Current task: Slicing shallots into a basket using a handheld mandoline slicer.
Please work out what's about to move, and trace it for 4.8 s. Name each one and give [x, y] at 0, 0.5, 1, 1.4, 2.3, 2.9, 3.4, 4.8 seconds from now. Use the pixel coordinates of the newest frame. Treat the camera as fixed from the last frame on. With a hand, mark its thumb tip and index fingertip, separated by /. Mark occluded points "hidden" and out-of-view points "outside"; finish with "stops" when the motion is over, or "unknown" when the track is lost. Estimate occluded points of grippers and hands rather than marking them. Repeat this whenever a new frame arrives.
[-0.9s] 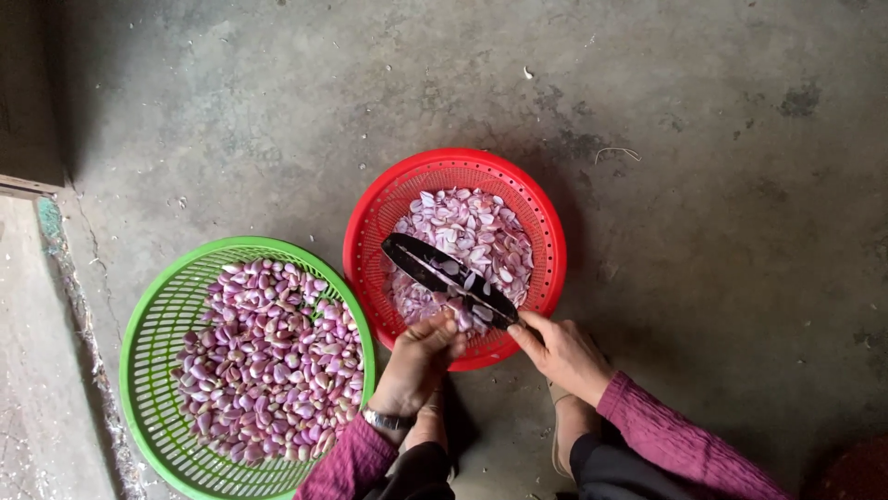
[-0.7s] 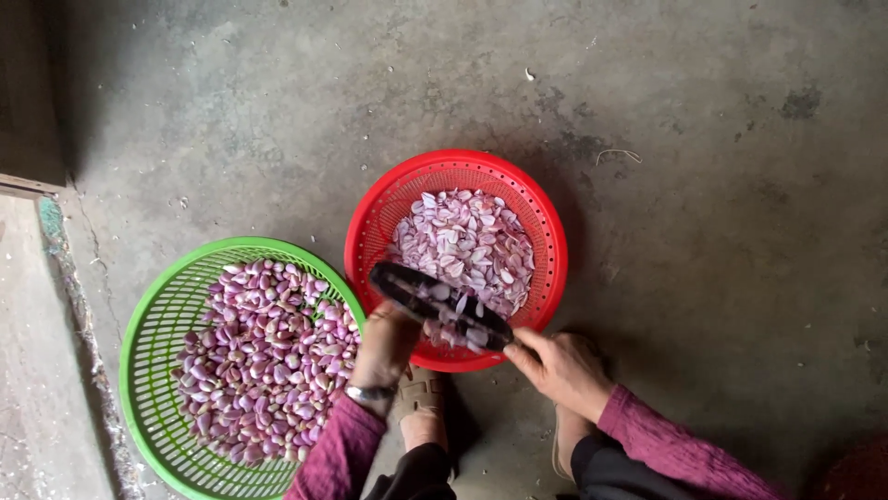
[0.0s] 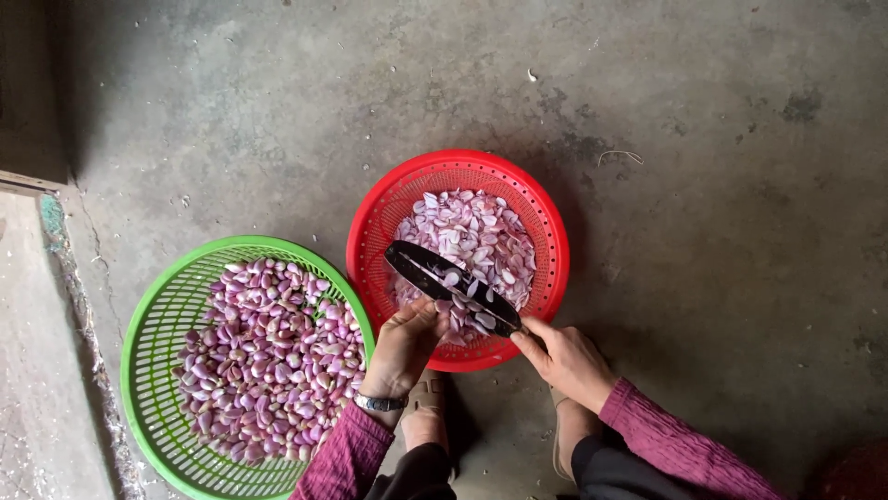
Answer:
black handheld mandoline slicer: [455, 289] [446, 291] [453, 293] [447, 305] [464, 293] [460, 299] [455, 305] [424, 315]
left hand: [435, 307]/[438, 301] [437, 304]/[439, 303] [428, 306]/[432, 303] [403, 299]/[403, 277] [414, 294]/[415, 284] [414, 295]/[413, 290] [410, 296]/[409, 277] [380, 308]/[381, 296]
right hand: [517, 333]/[514, 332] [514, 336]/[515, 335] [513, 337]/[518, 342] [509, 350]/[520, 346] [522, 336]/[524, 333] [521, 343]/[521, 336] [513, 348]/[526, 343] [497, 352]/[502, 340]

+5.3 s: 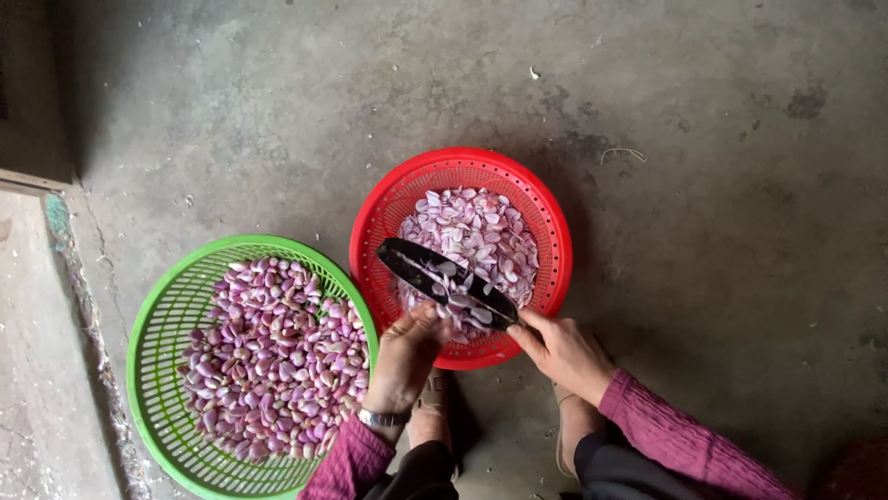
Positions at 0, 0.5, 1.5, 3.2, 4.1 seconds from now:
black handheld mandoline slicer: [450, 283] [446, 304] [470, 288] [448, 302] [454, 305]
left hand: [425, 315]/[429, 310] [400, 287]/[410, 279] [422, 298]/[416, 277] [409, 294]/[416, 286] [413, 302]/[415, 288]

